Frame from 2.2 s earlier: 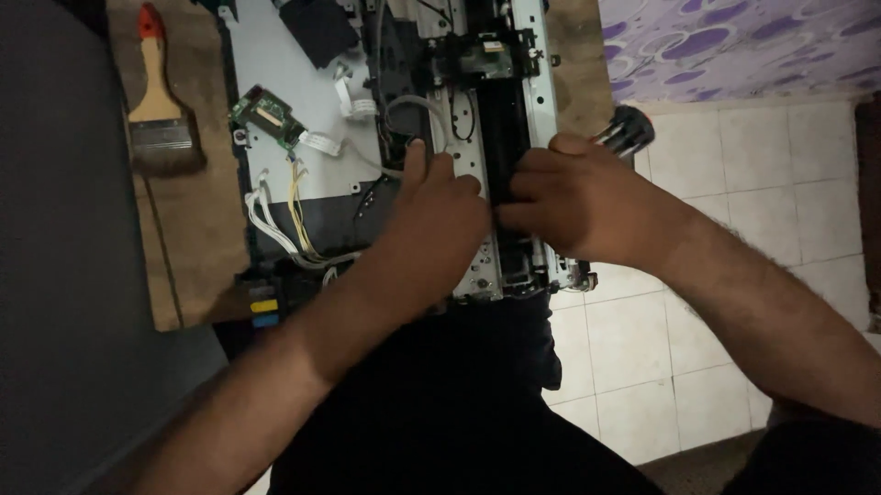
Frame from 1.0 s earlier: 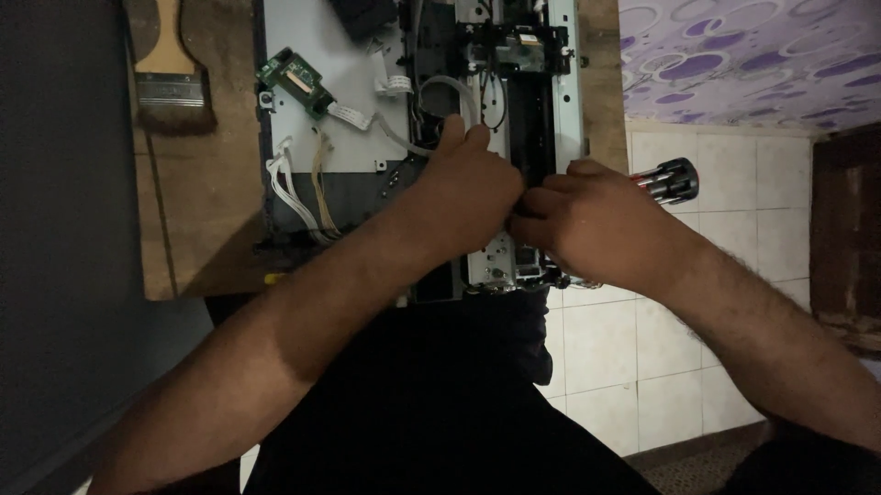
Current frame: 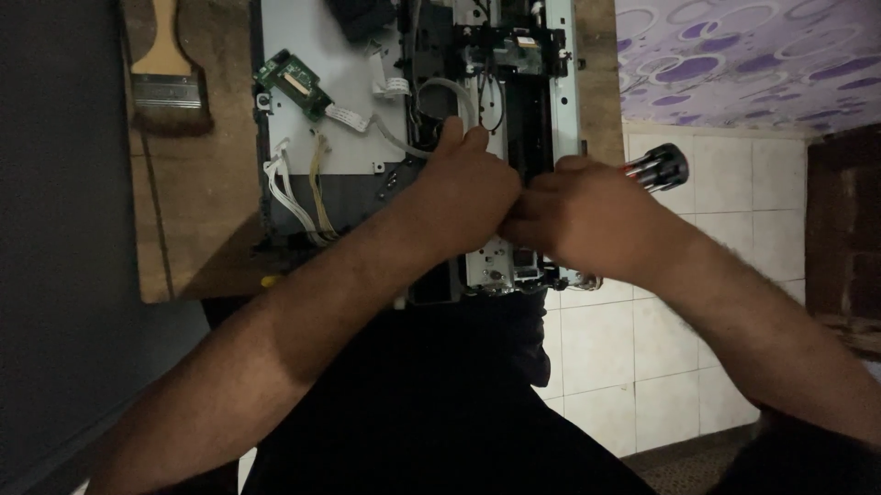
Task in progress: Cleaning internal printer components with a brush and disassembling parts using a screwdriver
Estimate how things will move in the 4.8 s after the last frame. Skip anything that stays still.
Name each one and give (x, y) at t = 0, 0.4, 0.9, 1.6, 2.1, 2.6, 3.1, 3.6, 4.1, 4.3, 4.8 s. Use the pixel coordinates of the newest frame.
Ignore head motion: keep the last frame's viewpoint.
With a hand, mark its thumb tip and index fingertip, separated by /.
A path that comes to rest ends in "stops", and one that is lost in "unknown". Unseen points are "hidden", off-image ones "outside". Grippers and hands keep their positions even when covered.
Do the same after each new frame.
black and red multi-bit screwdriver: (639, 176) (648, 176) (629, 170) (639, 186) (616, 163) (600, 146) (593, 139) (623, 177) (619, 171) (614, 164) (589, 143)
left hand: (487, 207)/(483, 216) (490, 206)/(488, 213) (501, 190)/(490, 200) (498, 191)/(488, 195) (501, 194)/(490, 198) (502, 196)/(485, 202) (522, 205)/(488, 205) (517, 193)/(490, 201) (524, 215)/(490, 211) (529, 208)/(490, 213) (523, 199)/(492, 207)
right hand: (535, 219)/(517, 236) (551, 228)/(513, 235) (523, 223)/(535, 230) (520, 226)/(533, 234) (505, 226)/(521, 235) (496, 221)/(516, 220) (507, 239)/(521, 222) (513, 232)/(534, 225) (506, 236)/(528, 227) (496, 230)/(518, 227) (488, 234)/(507, 228)

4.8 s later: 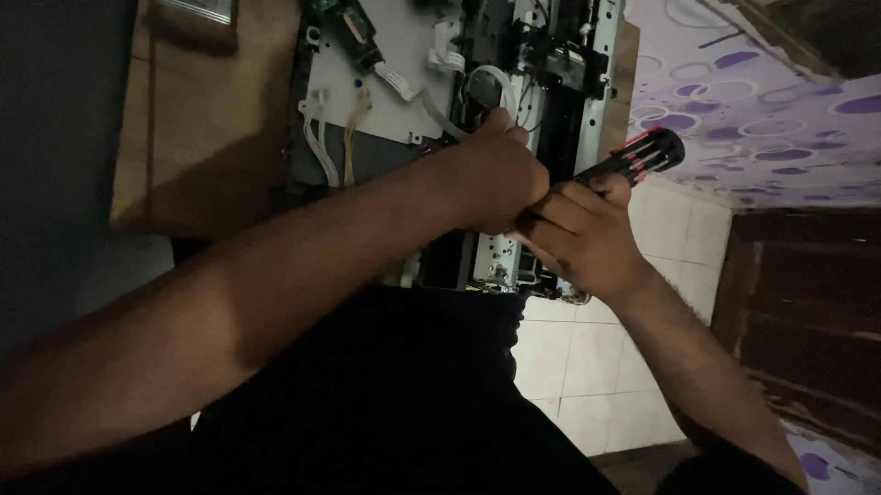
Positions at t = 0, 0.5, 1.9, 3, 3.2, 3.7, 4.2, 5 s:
black and red multi-bit screwdriver: (619, 164) (632, 194) (646, 241) (611, 171) (615, 172) (631, 202) (662, 223) (628, 329)
left hand: (528, 204)/(498, 206) (537, 198)/(509, 208) (529, 197)/(505, 193) (534, 199)/(507, 202) (536, 201)/(508, 202) (531, 203)/(494, 204) (509, 206)/(491, 208) (484, 220)/(488, 208)
right hand: (503, 229)/(521, 228) (497, 237)/(525, 228) (514, 244)/(519, 239) (498, 234)/(526, 226) (500, 234)/(514, 224) (507, 234)/(515, 231) (528, 222)/(540, 221) (622, 279)/(623, 290)

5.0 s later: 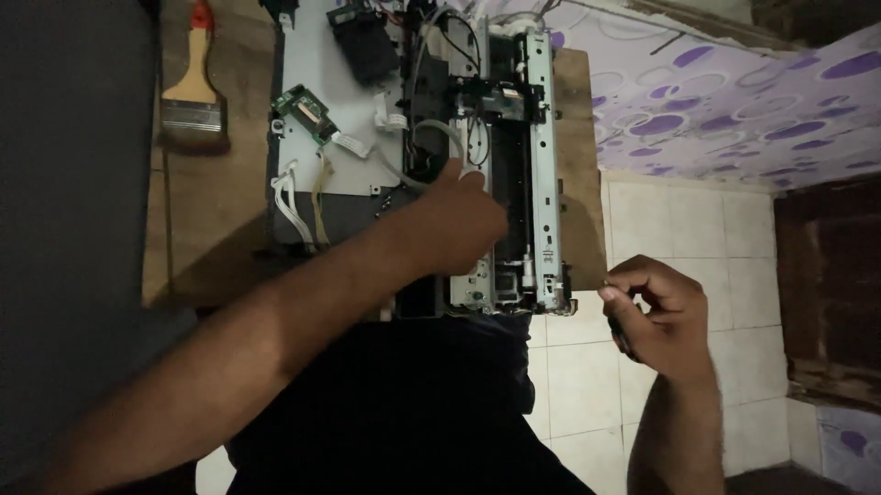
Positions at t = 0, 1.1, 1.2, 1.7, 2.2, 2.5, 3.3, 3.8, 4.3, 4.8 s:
black and red multi-bit screwdriver: (619, 334) (594, 353) (593, 355) (589, 360) (578, 358) (565, 368) (529, 324) (499, 308) (473, 282) (480, 295)
left hand: (471, 253)/(471, 242) (474, 198)/(463, 218) (479, 208)/(466, 219) (463, 217)/(470, 236) (540, 352)/(527, 319) (574, 401)/(566, 342) (526, 350)/(540, 318) (489, 288)/(524, 280) (462, 258)/(491, 237) (494, 304)/(510, 292)
right hand: (604, 287)/(607, 297) (634, 317)/(634, 312) (638, 317)/(638, 315) (629, 320)/(629, 318) (675, 292)/(669, 285) (635, 313)/(633, 308) (644, 277)/(650, 281) (505, 343)/(516, 353) (477, 368)/(489, 307) (525, 347)/(538, 325)

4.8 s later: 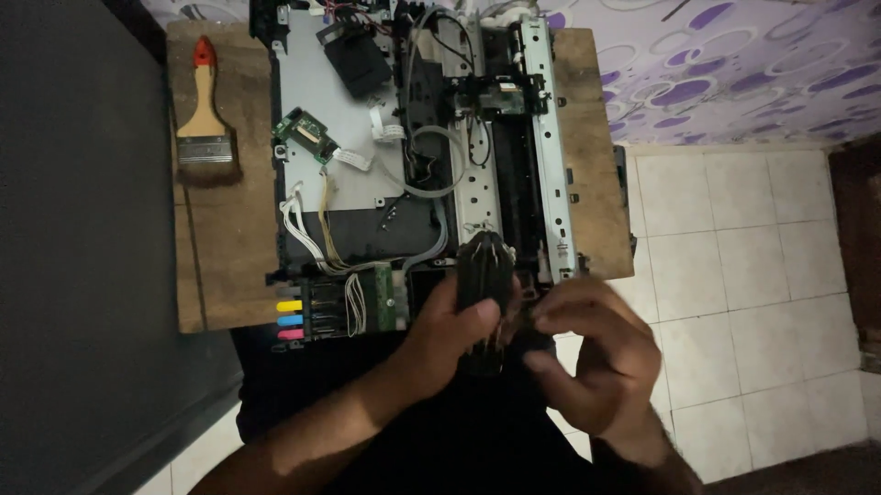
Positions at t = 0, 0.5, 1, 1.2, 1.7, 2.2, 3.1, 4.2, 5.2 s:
black and red multi-bit screwdriver: (483, 298) (509, 374) (506, 364) (530, 397) (557, 385) (711, 365) (622, 335) (633, 314) (689, 333)
opened inkjet printer chassis: (413, 148) (413, 148) (413, 148) (413, 148) (413, 148) (413, 148) (399, 165) (413, 164) (416, 157)
left hand: (496, 307)/(516, 291) (524, 412)/(516, 359) (478, 398)/(500, 340) (461, 393)/(505, 375) (541, 391)/(537, 382) (349, 299)/(282, 208) (290, 374)/(277, 354) (315, 353)/(311, 345) (321, 346)/(318, 339)
right hand: (530, 348)/(543, 325) (517, 399)/(529, 355) (578, 365)/(542, 361) (550, 409)/(533, 411) (519, 411)/(507, 379) (638, 358)/(675, 335) (584, 368)/(584, 344) (611, 345)/(603, 318) (641, 354)/(670, 340)

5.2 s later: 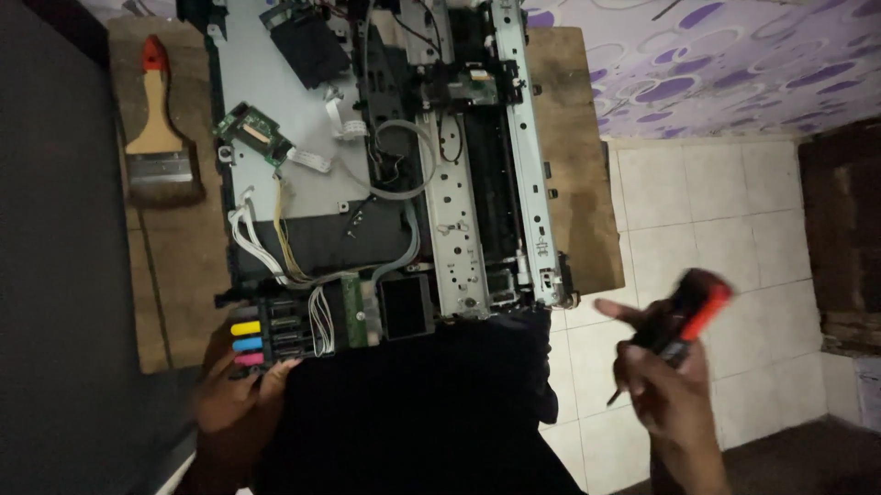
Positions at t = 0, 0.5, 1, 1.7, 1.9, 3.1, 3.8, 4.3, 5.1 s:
black and red multi-bit screwdriver: (674, 327) (753, 312) (708, 270) (601, 237) (585, 244) (572, 247) (570, 251) (570, 258) (563, 257)
left hand: (287, 358)/(284, 351) (249, 399)/(260, 305) (483, 322)/(502, 270) (525, 278)/(504, 277) (512, 271)/(500, 266) (507, 263)/(503, 238) (508, 266)/(501, 241) (509, 268)/(506, 243) (502, 261)/(506, 241)
right hand: (626, 351)/(655, 335) (694, 345)/(710, 272) (644, 308)/(669, 230) (546, 260)/(619, 174) (572, 265)/(594, 175) (536, 262)/(578, 176) (535, 257)/(596, 172) (541, 267)/(591, 172) (521, 269)/(553, 215)

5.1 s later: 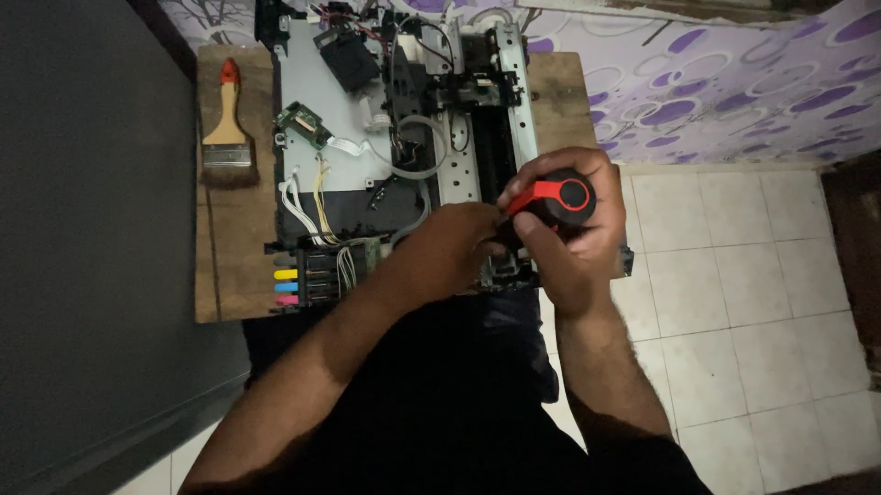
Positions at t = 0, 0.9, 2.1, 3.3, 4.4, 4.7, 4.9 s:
black and red multi-bit screwdriver: (546, 203) (559, 230) (546, 207) (551, 200) (559, 210) (556, 195) (549, 195)
right hand: (512, 212)/(539, 172) (552, 226)/(552, 200) (515, 204)/(526, 179) (525, 187)/(551, 150) (526, 192)/(587, 119) (531, 168)/(570, 126) (516, 193)/(588, 101)

